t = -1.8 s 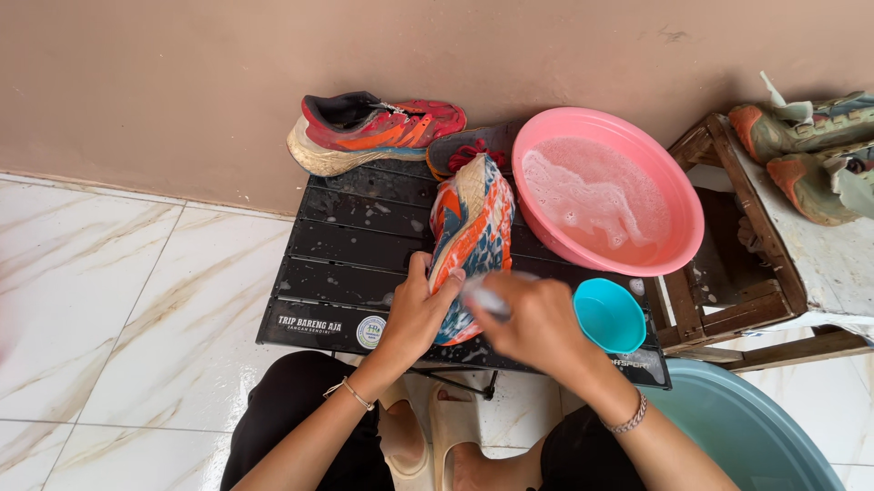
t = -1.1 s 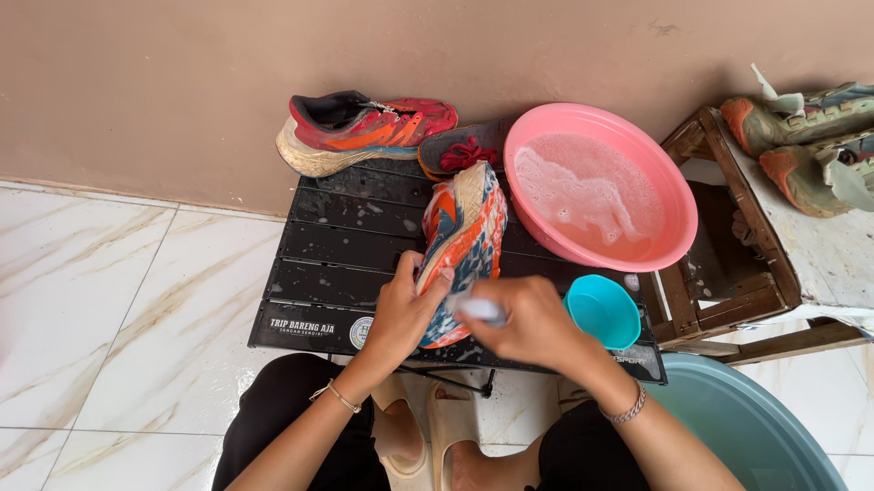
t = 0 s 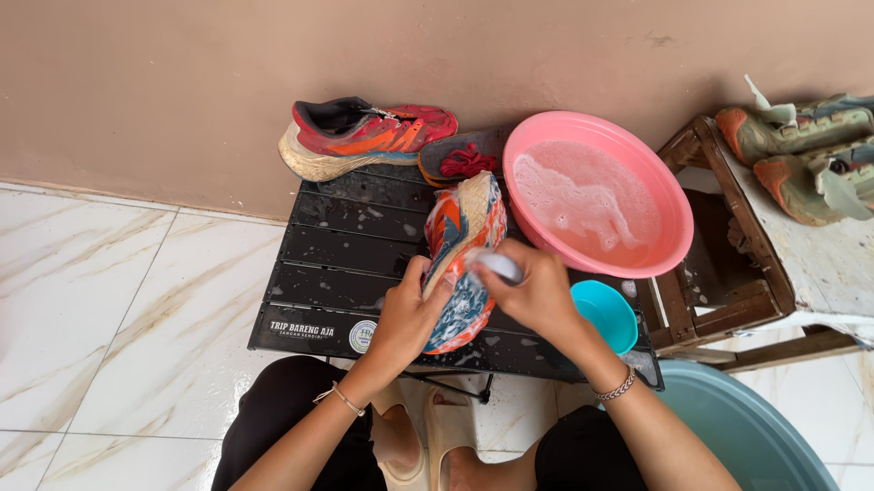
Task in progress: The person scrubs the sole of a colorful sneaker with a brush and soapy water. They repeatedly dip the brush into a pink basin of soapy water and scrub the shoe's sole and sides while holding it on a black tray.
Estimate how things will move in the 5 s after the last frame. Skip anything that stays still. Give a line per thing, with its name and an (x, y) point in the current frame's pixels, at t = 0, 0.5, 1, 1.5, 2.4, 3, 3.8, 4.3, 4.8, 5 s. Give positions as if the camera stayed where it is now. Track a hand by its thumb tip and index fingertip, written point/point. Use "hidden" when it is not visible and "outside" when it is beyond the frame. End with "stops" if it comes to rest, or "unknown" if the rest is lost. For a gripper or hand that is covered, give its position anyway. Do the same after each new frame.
red and orange sneaker with blue-orange sole: (462, 259) (457, 258) (457, 259) (456, 253) (451, 254) (456, 267) (457, 270) (454, 269) stops
small white scrub brush: (497, 266) (500, 263) (497, 283) (506, 276) (500, 280) (515, 255) (503, 258) (464, 304) (499, 256) (469, 301)
left hand: (452, 279)/(440, 282) (444, 273)/(434, 275) (432, 271)/(428, 274) (418, 261)/(423, 268) (414, 256)/(419, 268) (442, 281)/(434, 281) (452, 304)/(425, 273) (433, 303)/(419, 268) (435, 299)/(415, 266) (427, 300)/(408, 267)
right hand: (477, 268)/(492, 272) (482, 270)/(496, 269) (479, 297)/(494, 299) (494, 286)/(506, 288) (477, 292)/(496, 295) (499, 260)/(513, 261) (491, 270)/(497, 263) (446, 313)/(460, 315) (486, 264)/(499, 259) (451, 317)/(459, 314)

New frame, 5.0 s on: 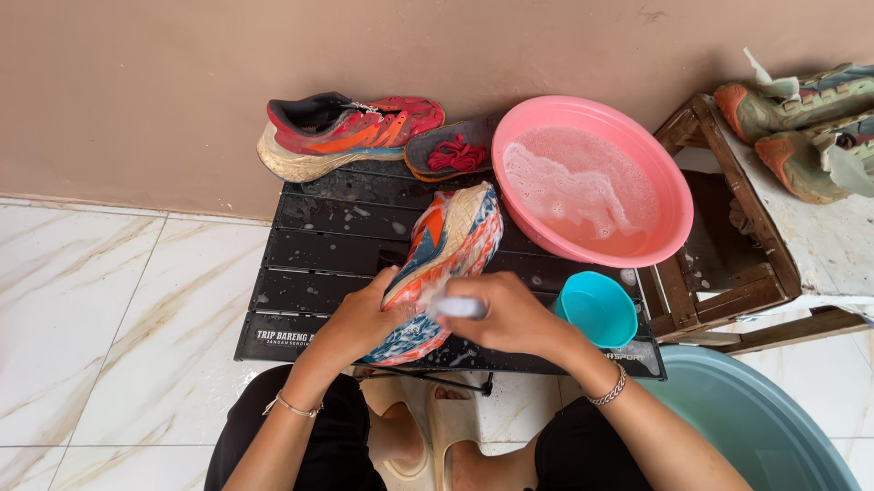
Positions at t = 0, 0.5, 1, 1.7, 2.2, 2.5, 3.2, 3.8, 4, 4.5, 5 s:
red and orange sneaker with blue-orange sole: (437, 270) (434, 270) (431, 265) (429, 259) (430, 262) (428, 261) (419, 266) stops
small white scrub brush: (456, 304) (474, 267) (490, 255) (473, 251) (475, 265) (469, 271) (474, 273) (483, 261) (486, 259) (482, 272) (469, 293)
left hand: (414, 303)/(395, 268) (406, 301)/(389, 267) (394, 293)/(378, 251) (428, 327)/(410, 249) (434, 335)/(426, 244) (432, 330)/(421, 249) (402, 338)/(409, 257) stops
right hand: (438, 322)/(445, 318) (459, 282)/(466, 275) (478, 263)/(488, 262) (462, 259)/(469, 254) (465, 277)/(470, 268) (460, 284)/(465, 275) (457, 287)/(464, 275) (477, 273)/(480, 257) (477, 274)/(478, 259) (473, 281)/(480, 270) (461, 310)/(462, 300)

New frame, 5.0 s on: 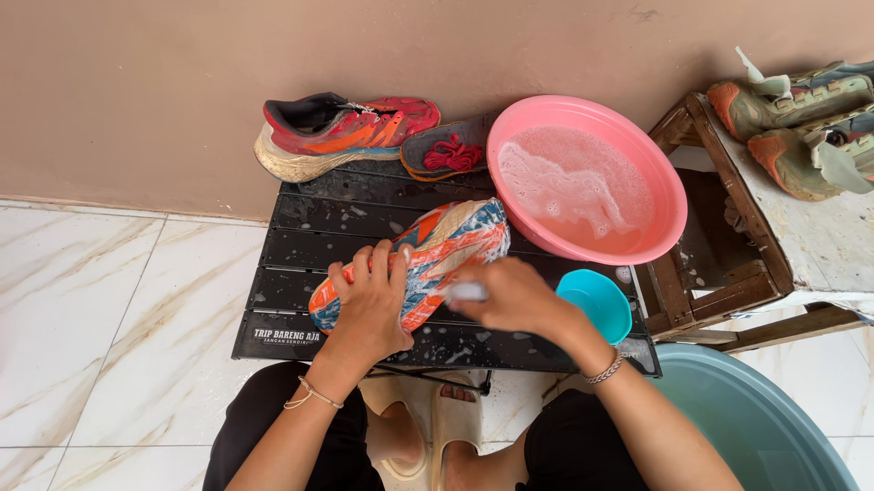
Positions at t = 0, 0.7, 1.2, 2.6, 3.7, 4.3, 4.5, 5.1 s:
small white scrub brush: (464, 291) (455, 292) (464, 285) (484, 257) (459, 284) (499, 245) (458, 278) (465, 268)
left hand: (396, 341)/(403, 252) (397, 336)/(401, 247) (397, 337)/(402, 247) (417, 312)/(393, 242) (413, 326)/(418, 256) (418, 324)/(421, 256) (416, 326)/(424, 257) (418, 322)/(428, 258)
right hand: (456, 307)/(457, 297) (439, 301)/(447, 296) (451, 301)/(457, 292) (470, 266)/(478, 256) (448, 289)/(458, 290) (487, 251)/(503, 250) (446, 285)/(459, 285) (458, 273)/(468, 269)

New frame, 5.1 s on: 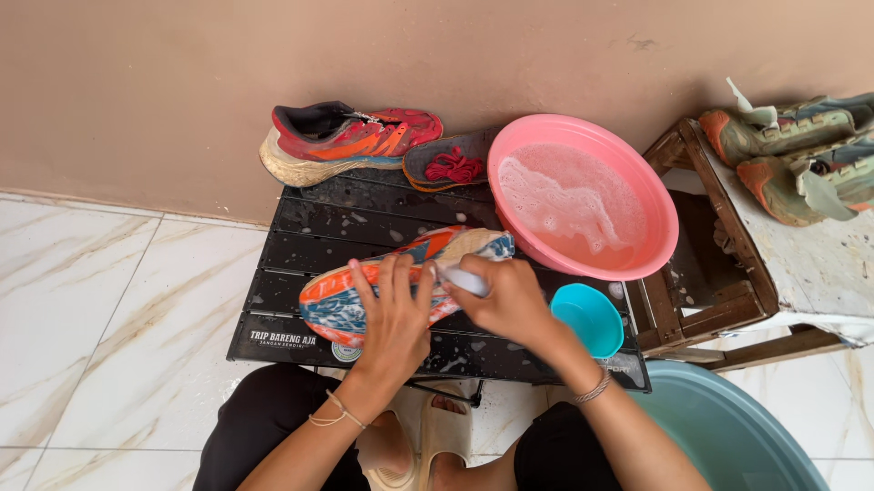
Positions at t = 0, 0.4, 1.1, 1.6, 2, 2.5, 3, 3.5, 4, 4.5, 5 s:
red and orange sneaker with blue-orange sole: (406, 284) (402, 286) (394, 278) (389, 274) (402, 277) (402, 278) (421, 279) (430, 278) stops
small white scrub brush: (463, 278) (501, 258) (492, 285) (492, 259) (569, 228) (449, 281) (485, 279) (464, 307) (442, 308) (494, 286) (486, 284)
left hand: (414, 330)/(427, 267) (409, 333)/(414, 264) (397, 325)/(396, 258) (394, 317)/(397, 251) (407, 292)/(395, 249) (406, 317)/(385, 281) (413, 325)/(398, 293) (418, 322)/(407, 296) (416, 321)/(407, 302) (429, 319)/(411, 297) (430, 317)/(403, 292)
right hand: (456, 283)/(466, 280) (482, 268)/(493, 267) (476, 295)/(488, 296) (476, 269)/(486, 265) (557, 234)/(572, 229) (424, 292)/(436, 293) (473, 286)/(484, 289) (442, 313)/(454, 316) (416, 331)/(434, 339) (482, 294)/(493, 294) (473, 290)/(480, 289)

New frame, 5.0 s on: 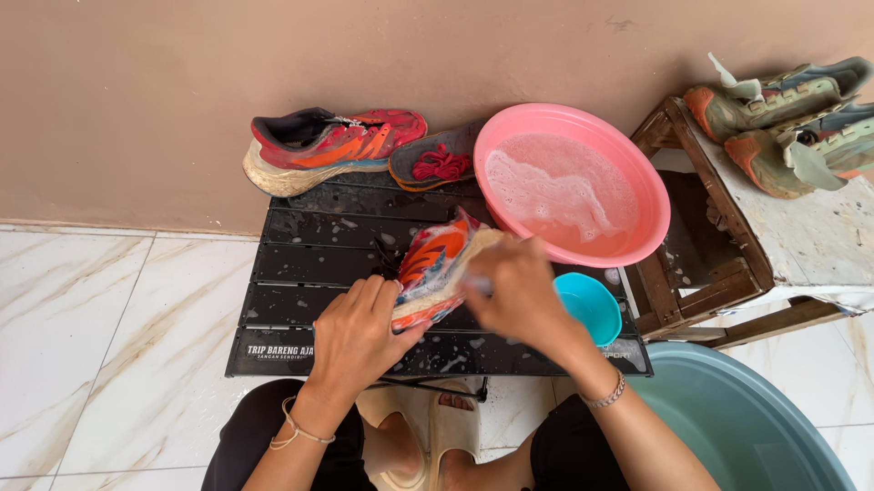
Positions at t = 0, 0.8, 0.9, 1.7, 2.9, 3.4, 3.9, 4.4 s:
red and orange sneaker with blue-orange sole: (421, 280) (424, 280) (423, 282) (421, 283) (414, 280) (427, 292) (422, 299) (419, 301)
small white scrub brush: (477, 281) (456, 301) (462, 296) (469, 275) (535, 225) (492, 258) (478, 283) (478, 289)
left hand: (423, 318)/(394, 295) (423, 326)/(406, 303) (422, 326)/(404, 305) (422, 326)/(402, 304) (373, 266)/(384, 297) (395, 277)/(403, 310) (389, 280)/(394, 313) (376, 277)/(385, 307)
right hand: (464, 289)/(471, 287) (450, 300)/(462, 300) (453, 298)/(462, 297) (457, 281)/(462, 281) (514, 223)/(533, 236) (468, 257)/(493, 267) (445, 289)/(473, 298) (442, 300)/(474, 307)

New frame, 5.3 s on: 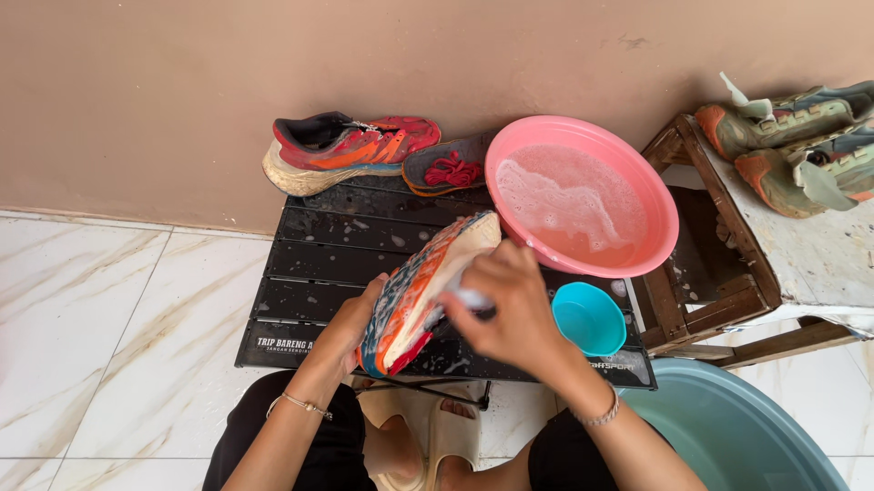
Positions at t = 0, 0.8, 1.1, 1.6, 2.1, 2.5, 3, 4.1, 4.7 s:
red and orange sneaker with blue-orange sole: (425, 293) (422, 302) (415, 304) (416, 303) (413, 306) (414, 308) (420, 306) (403, 279) (401, 256)
small white scrub brush: (470, 299) (505, 250) (496, 263) (502, 247) (490, 262) (482, 272) (497, 257) (475, 280) (455, 285)
left hand: (390, 275)/(402, 303) (383, 274)/(385, 308) (375, 272)/(377, 309) (374, 273)/(376, 309) (374, 274)/(376, 308) (374, 276)/(376, 307) (382, 274)/(384, 305) (358, 251)/(377, 277) (356, 259)/(386, 267)
right hand: (442, 298)/(470, 306) (484, 246)/(504, 254) (472, 264)/(490, 276) (487, 244)/(504, 248) (471, 260)/(493, 271) (462, 273)/(488, 283) (477, 257)/(496, 267) (455, 276)/(482, 295) (410, 303)/(448, 319)

